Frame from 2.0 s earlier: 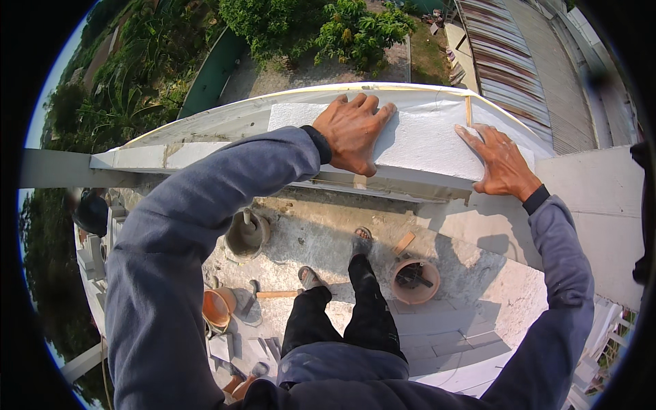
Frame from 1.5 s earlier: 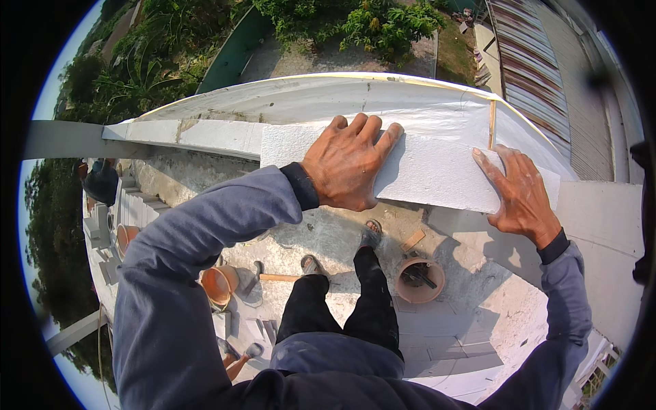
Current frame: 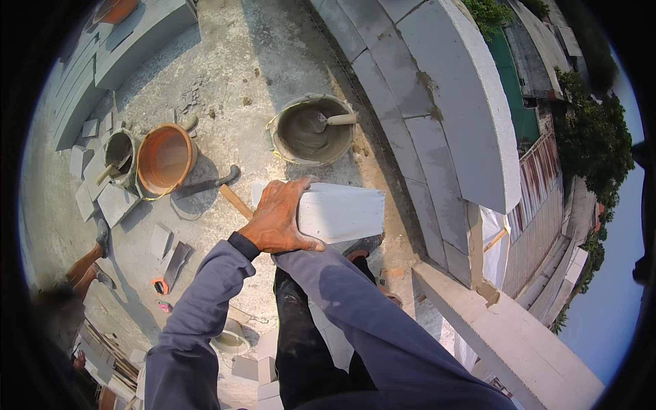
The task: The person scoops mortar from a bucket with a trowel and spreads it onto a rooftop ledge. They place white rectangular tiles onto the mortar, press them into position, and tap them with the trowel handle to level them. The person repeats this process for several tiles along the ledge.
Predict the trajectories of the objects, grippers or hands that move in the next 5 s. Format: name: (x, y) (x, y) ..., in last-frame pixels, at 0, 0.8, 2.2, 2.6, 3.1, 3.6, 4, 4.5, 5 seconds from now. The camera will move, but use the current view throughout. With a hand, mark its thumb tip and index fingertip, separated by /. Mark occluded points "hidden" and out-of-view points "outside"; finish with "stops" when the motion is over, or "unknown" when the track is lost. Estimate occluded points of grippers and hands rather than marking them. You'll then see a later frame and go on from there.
white rectangular concrete block: (328, 213) (292, 214) (289, 212) (303, 212) (322, 207) (322, 177) (320, 164) (335, 179) (323, 185)
mortar trowel with wooden handle: (326, 121) (326, 121) (340, 122) (336, 132) (330, 146) (397, 141) (355, 202) (349, 238) (387, 225)
left hand: (318, 248)/(310, 179) (269, 219)/(251, 194) (265, 248)/(229, 193) (300, 272)/(282, 215) (298, 252)/(290, 191) (301, 212)/(273, 151) (299, 203)/(267, 142) (313, 215)/(286, 153) (296, 225)/(276, 158)
right hand: (273, 242)/(271, 230) (367, 186)/(366, 180) (360, 128)/(357, 122) (355, 135)/(356, 132) (353, 154)/(358, 156) (423, 186)/(424, 173) (377, 228)/(383, 211) (382, 268)/(366, 278) (423, 255)/(416, 248)

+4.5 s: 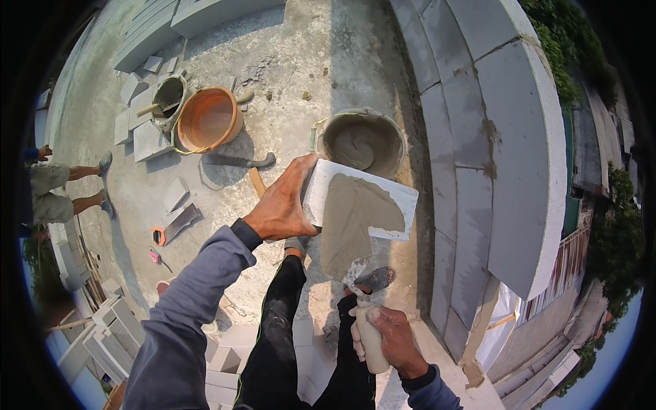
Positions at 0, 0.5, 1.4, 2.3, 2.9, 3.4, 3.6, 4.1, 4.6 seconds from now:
white rectangular concrete block: (361, 200) (345, 202) (304, 228) (293, 222) (297, 226) (295, 229) (304, 226) (316, 216) (303, 206)
mortar trowel with wooden handle: (352, 269) (400, 270) (303, 214) (348, 228) (418, 262) (378, 220) (402, 235) (337, 283) (352, 257)
left hand: (323, 230)/(318, 153) (302, 233)/(306, 154) (262, 244)/(277, 174) (270, 243)/(281, 175) (263, 246)/(272, 173) (264, 248)/(275, 178) (265, 246)/(272, 176) (274, 235)/(277, 162) (260, 231)/(264, 155)
right hand: (373, 315)/(353, 318) (424, 316)/(420, 307) (350, 189)/(338, 170) (409, 262)/(414, 258) (452, 269)/(461, 271) (415, 217)/(428, 213) (434, 250)/(435, 259) (329, 324)/(335, 329) (372, 247)/(386, 239)

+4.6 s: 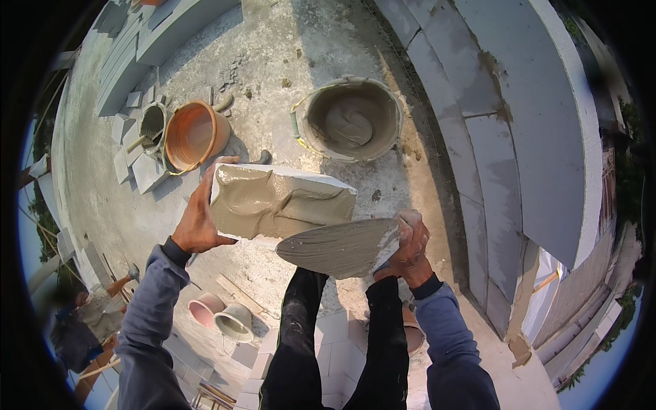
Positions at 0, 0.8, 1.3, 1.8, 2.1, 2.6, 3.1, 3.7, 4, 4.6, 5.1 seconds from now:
white rectangular concrete block: (284, 202) (304, 215) (351, 215) (383, 211) (373, 213) (355, 233) (432, 351) (594, 380) (599, 360) (581, 352) (581, 344)
mortar trowel with wooden handle: (359, 247) (375, 132) stops
left hand: (244, 239)/(228, 157) (265, 252)/(242, 172) (372, 262)/(369, 194) (381, 242)/(390, 173) (342, 222)/(333, 160) (294, 252)/(296, 204) (333, 328)/(387, 289) unknown
right hand: (379, 232)/(393, 220) (404, 178)/(411, 172) (312, 270)/(316, 262) (322, 216)/(325, 201) (328, 207)/(331, 189) (359, 253)/(354, 227) (411, 379)/(428, 347) (554, 400)/(597, 381) (560, 390)/(598, 367) (551, 373)/(586, 351) (547, 373)/(580, 350)

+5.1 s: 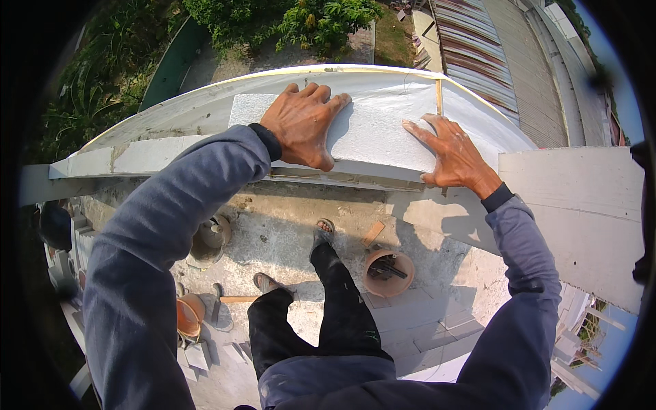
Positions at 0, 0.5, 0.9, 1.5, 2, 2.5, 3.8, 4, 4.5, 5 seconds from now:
white rectangular concrete block: (371, 135) (377, 136) (375, 141) (368, 149) (365, 150) (362, 151) (362, 157) (362, 157) (363, 157) (354, 158)
left hand: (324, 162)/(340, 99) (332, 166)/(348, 101) (330, 168)/(343, 106) (318, 170)/(334, 113) (319, 168)/(332, 113) (326, 172)/(335, 115) (329, 181)/(338, 125) (330, 183)/(339, 126) (332, 176)/(340, 126) (308, 140)/(304, 114)
right hand: (425, 177)/(406, 124) (435, 180)/(413, 126) (434, 182)/(410, 128) (413, 180)/(393, 136) (406, 180)/(387, 136) (402, 182)/(388, 138) (395, 185)/(384, 145) (394, 187)/(384, 146) (397, 184)/(385, 144) (393, 191)/(383, 150)

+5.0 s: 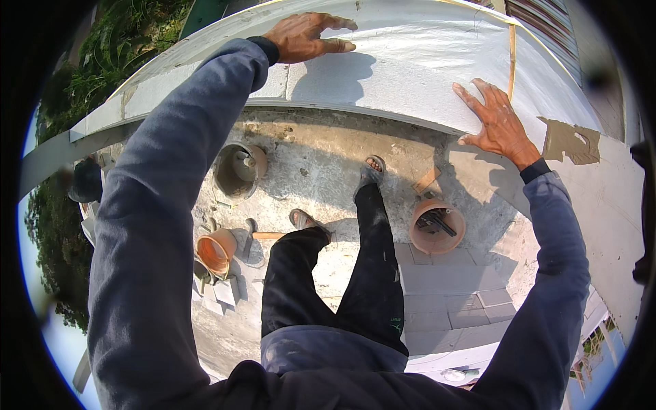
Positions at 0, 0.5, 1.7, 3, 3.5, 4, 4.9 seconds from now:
white rectangular concrete block: (415, 92) (407, 93) (440, 102) (397, 94) stops
hatchet with wooden handle: (272, 236) (272, 236) (272, 236) (272, 236) (289, 243) (286, 257) (363, 255)
left hand: (354, 63)/(349, 32) (303, 100)/(321, 53) (284, 100)/(313, 57) (268, 274)/(258, 265) (274, 234)/(282, 238) (274, 250)/(275, 251) (284, 211)/(275, 168)
right hand: (461, 142)/(455, 88) (492, 98)/(498, 88) (534, 105)/(529, 119) (371, 288)/(372, 298) (349, 239)/(356, 245) (344, 241)/(348, 248) (342, 254)/(336, 239)

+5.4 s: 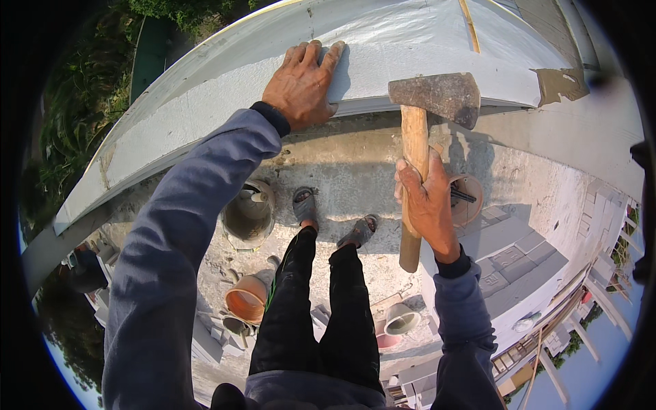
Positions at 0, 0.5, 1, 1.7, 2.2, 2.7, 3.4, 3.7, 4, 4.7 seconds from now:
hatchet with wooden handle: (416, 159) (395, 124) (385, 116) (291, 143) (285, 143) (282, 145) (403, 196) (395, 145) (386, 138) (484, 166)
left hand: (327, 104)/(336, 43) (327, 101)/(336, 44) (326, 102)/(337, 43) (318, 98)/(349, 42) (318, 100)/(352, 46) (322, 101)/(354, 48) (323, 81)/(307, 56) (322, 81)/(316, 56) (324, 82)/(317, 58) (428, 100)/(445, 47)
right hand: (400, 163)/(405, 163) (384, 126)/(404, 128) (381, 129)/(398, 134) (324, 144)/(305, 134) (321, 137)/(300, 127) (319, 133)/(298, 128) (386, 204)/(400, 196) (368, 155)/(391, 140) (362, 141)/(383, 139) (477, 163)/(485, 173)

